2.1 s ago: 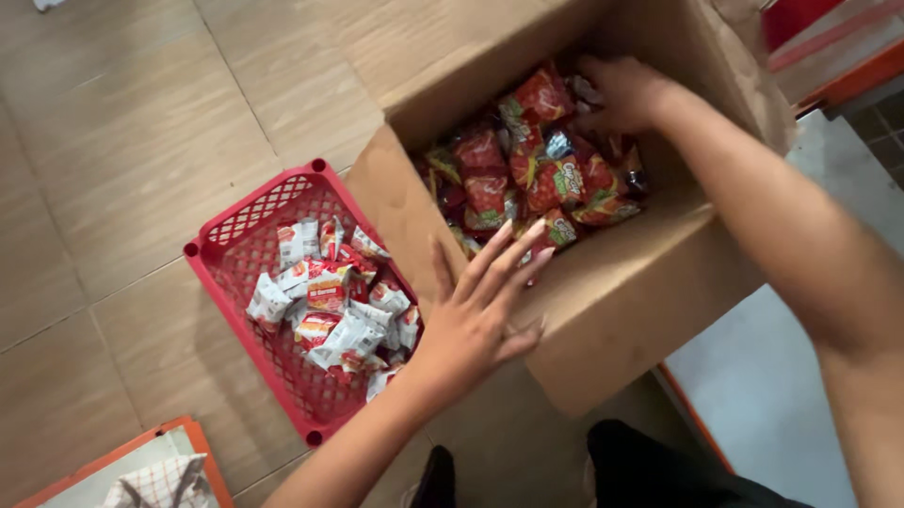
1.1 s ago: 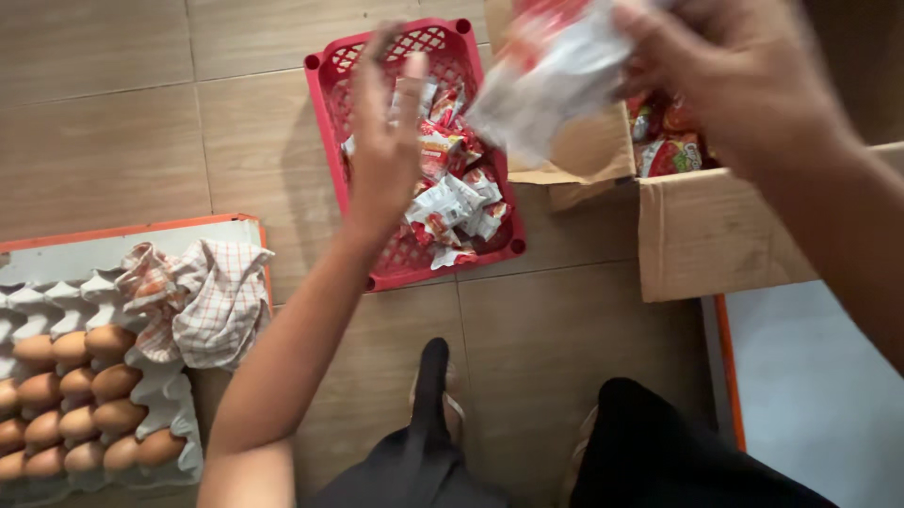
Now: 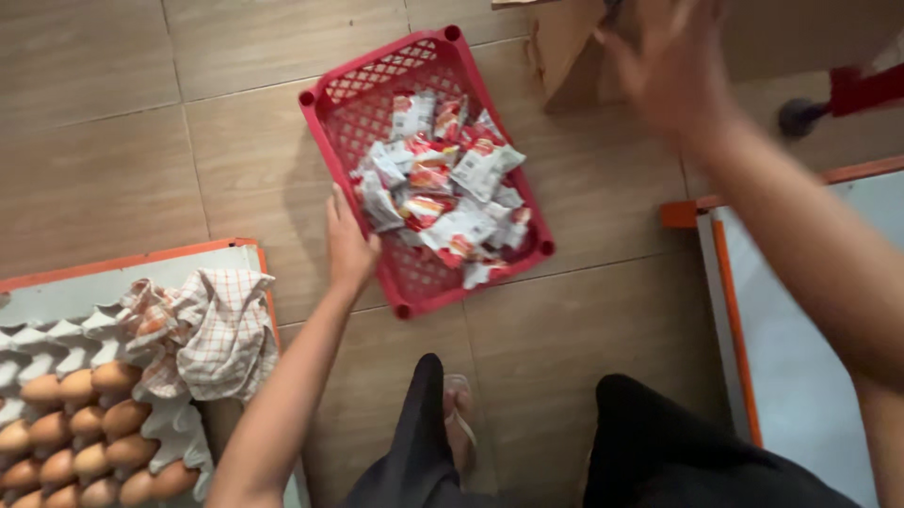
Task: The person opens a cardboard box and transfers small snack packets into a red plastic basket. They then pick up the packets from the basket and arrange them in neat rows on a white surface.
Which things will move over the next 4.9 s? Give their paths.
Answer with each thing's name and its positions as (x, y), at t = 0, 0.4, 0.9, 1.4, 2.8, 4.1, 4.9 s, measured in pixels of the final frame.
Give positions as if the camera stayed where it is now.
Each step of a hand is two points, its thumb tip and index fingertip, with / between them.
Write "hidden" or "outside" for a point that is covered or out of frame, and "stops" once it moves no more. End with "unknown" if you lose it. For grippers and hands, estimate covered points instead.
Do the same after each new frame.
cardboard box: (678, 42) (658, 63) stops
red plastic basket: (427, 172) (483, 195) (504, 194) (562, 222) stops
red and white snack packet: hidden hidden hidden hidden hidden outside (713, 227)
left hand: (372, 233)/(332, 182) (447, 259)/(411, 208) (548, 203)/(542, 162) (556, 210)/(562, 173) (588, 237)/(590, 176) outside (716, 240)/(668, 212)
right hand: (594, 65)/(614, 11) (585, 219)/(585, 177) (620, 271)/(614, 244) (613, 223)/(660, 173) (625, 241)/(657, 173) outside (766, 275)/(783, 228)

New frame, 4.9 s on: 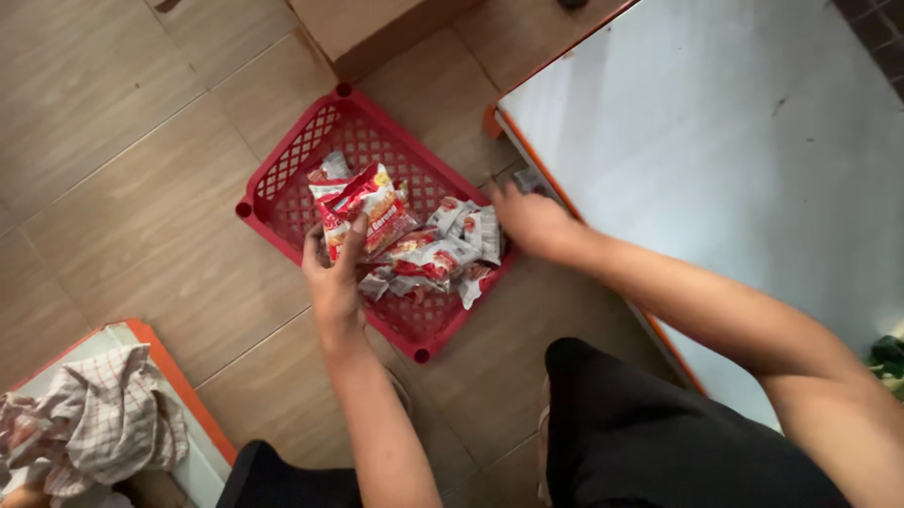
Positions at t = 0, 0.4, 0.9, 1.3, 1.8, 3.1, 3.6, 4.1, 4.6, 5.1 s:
red and white snack packet: (528, 182) (504, 171) (574, 226) (707, 220) (792, 156) (650, 68) outside outside outside outside
red and white snack packet: (373, 209) (391, 200) (439, 164) (665, 218) (749, 200) outside outside outside outside outside
red and white snack packet: hidden hidden hidden (591, 215) (665, 197) outside outside outside outside outside
red and white snack packet: hidden hidden (390, 162) (538, 175) (577, 161) (524, 11) outside (581, 8) (582, 2) (565, 12)
left hand: (362, 224)/(341, 211) (384, 215)/(367, 203) (418, 174)/(397, 165) (577, 205)/(540, 191) (621, 178)/(571, 168) (563, 31)/(522, 28) (605, 34)/(561, 25) (609, 38)/(565, 31) (605, 37)/(572, 41) (577, 30)/(555, 39)
right hand: (498, 214)/(486, 169) (495, 204)/(478, 180) (592, 221)/(571, 143) (669, 201)/(649, 176) (744, 135)/(731, 121) (645, 69)/(677, 63) outside outside (663, 11)/(647, 18) (670, 24)/(665, 23)

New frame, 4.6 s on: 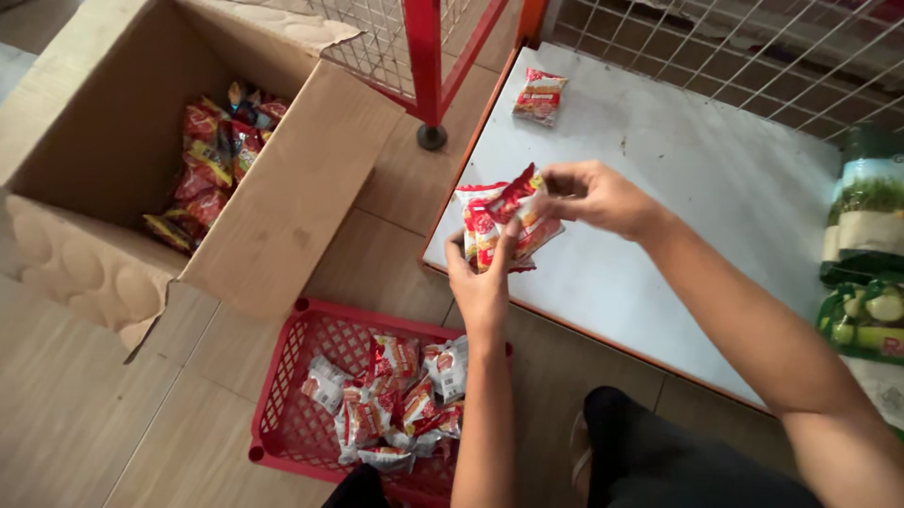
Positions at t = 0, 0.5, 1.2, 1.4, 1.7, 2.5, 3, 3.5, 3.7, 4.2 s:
red and white snack packet: (527, 212) (534, 188) (571, 114) (554, 108) stops
red and white snack packet: (489, 233) (488, 239) (495, 238) (497, 239) (496, 245) (558, 142) (549, 132) (544, 126) stops
red and white snack packet: (473, 205) (462, 212) (470, 212) (476, 209) (475, 211) (465, 239) (480, 239) (486, 233) (492, 235) (486, 227)
left hand: (508, 228)/(482, 228) (481, 227)/(467, 227) (490, 227)/(477, 224) (493, 227)/(478, 222) (496, 234)/(477, 230) (469, 244)/(458, 233) (482, 242)/(479, 238) (485, 242)/(484, 235) (488, 248)/(483, 237) (490, 254)/(453, 239)
right hand: (542, 191)/(531, 191) (551, 178)/(547, 173) (583, 101)/(598, 108) (598, 108)/(603, 113) (558, 185)/(545, 187) (569, 140)/(577, 141) (563, 125)/(573, 129) (536, 193)/(525, 194) (510, 235)/(497, 224) (512, 243)/(499, 222)

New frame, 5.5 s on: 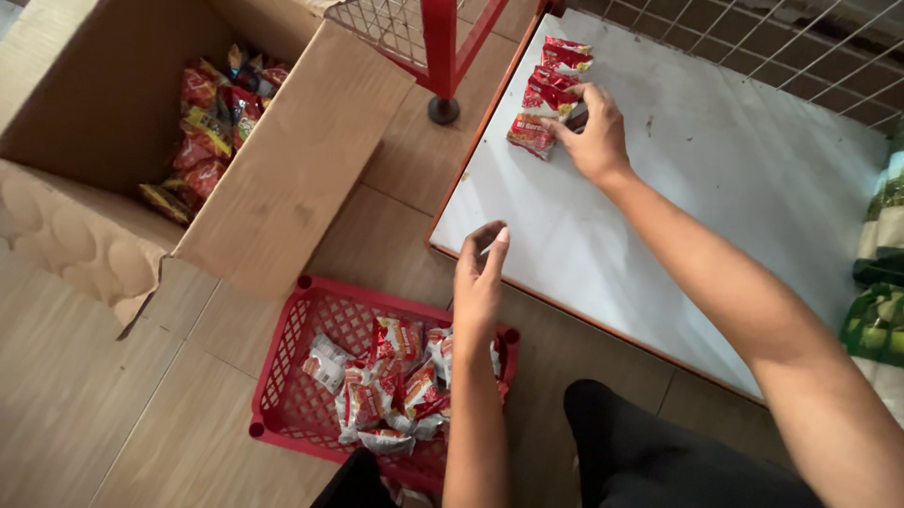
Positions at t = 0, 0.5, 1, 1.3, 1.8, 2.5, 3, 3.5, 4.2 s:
cardboard box: (186, 138) (186, 138) (186, 138) (186, 138) (186, 138) (159, 214) outside outside outside
red plastic basket: (383, 378) (383, 378) (383, 378) (383, 378) (383, 378) (386, 379) (379, 389) (370, 332) (362, 342)
left hand: (502, 237)/(499, 225) (502, 237)/(502, 227) (504, 238)/(503, 227) (501, 239)/(499, 227) (437, 148)/(416, 116) (171, 237)/(183, 204) (60, 288)/(41, 250) (267, 390)/(232, 357) (325, 371)/(276, 342)
right hand: (543, 122)/(569, 94) (577, 113)/(594, 99) (583, 122)/(594, 98) (581, 125)/(591, 94) (565, 144)/(575, 108) (376, 330)/(357, 301) (379, 329)/(364, 304) (396, 289)/(361, 261) (381, 329)/(358, 299)

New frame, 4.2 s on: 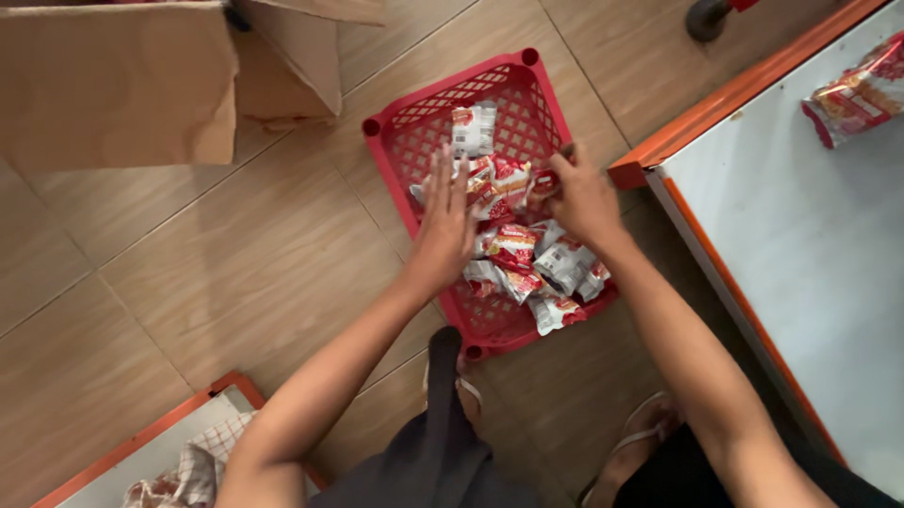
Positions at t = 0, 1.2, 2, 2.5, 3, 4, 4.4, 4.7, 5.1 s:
red plastic basket: (494, 205) (492, 175) stops
red and white snack packet: (514, 246) (514, 246) (503, 235) (673, 210) (820, 102) (830, 87) (868, 76) (868, 76) (843, 78)
red and white snack packet: (540, 188) (530, 184) (479, 155) (561, 97) (855, 6) (738, 105) (760, 105) (749, 111) (728, 117)
red and white snack packet: (487, 188) (459, 150) (436, 141) (530, 60) outside (731, 60) (755, 54) (743, 61) (721, 71)
left hand: (483, 207)/(460, 152) (468, 182)/(458, 154) (478, 173)/(450, 142) (564, 118)/(527, 79) (847, 27)/outside (752, 108)/(719, 88) (770, 109)/(742, 85) (754, 116)/(724, 100) (736, 122)/(706, 105)
right hand: (543, 199)/(541, 157) (542, 183)/(541, 153) (496, 240)/(516, 206) (662, 236)/(675, 190) (830, 106)/(843, 104) (852, 97)/(897, 96) (841, 106)/(802, 105) (872, 79)/outside (791, 95)/(867, 78)

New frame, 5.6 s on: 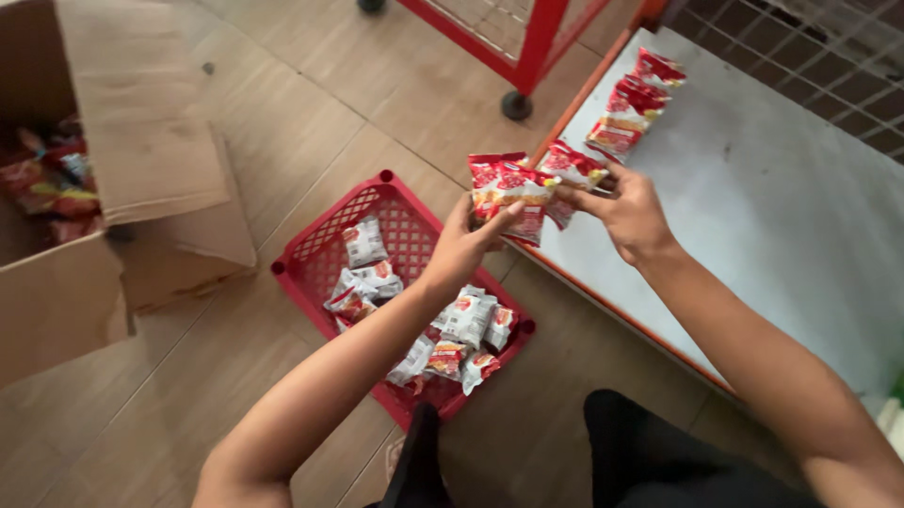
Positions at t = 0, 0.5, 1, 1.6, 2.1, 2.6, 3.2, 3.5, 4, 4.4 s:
red and white snack packet: (571, 176) (642, 132) (616, 132) (621, 130) (629, 112) stops
red and white snack packet: (521, 202) (520, 198) (537, 198) (543, 197) (546, 196) (584, 152) (597, 155) (594, 152) (614, 125) (614, 125)
red and white snack packet: (490, 176) (489, 174) (500, 176) (504, 177) (506, 174) (481, 177) (488, 181) (494, 183) (534, 197) (601, 151)
left hand: (515, 206)/(506, 196) (512, 207)/(504, 196) (522, 211)/(513, 201) (525, 212)/(515, 204) (528, 213)/(517, 200) (484, 184)/(490, 183) (485, 183)/(495, 183) (490, 186)/(499, 185) (526, 210)/(532, 205) (512, 204)/(520, 202)
right hand: (569, 192)/(569, 164) (649, 136)/(657, 129) (614, 139)/(641, 126) (614, 138)/(643, 126) (616, 152)/(652, 132) (598, 166)/(595, 161) (598, 162)/(620, 161) (606, 157)/(628, 155) (572, 198)/(562, 177) (612, 164)/(615, 161)

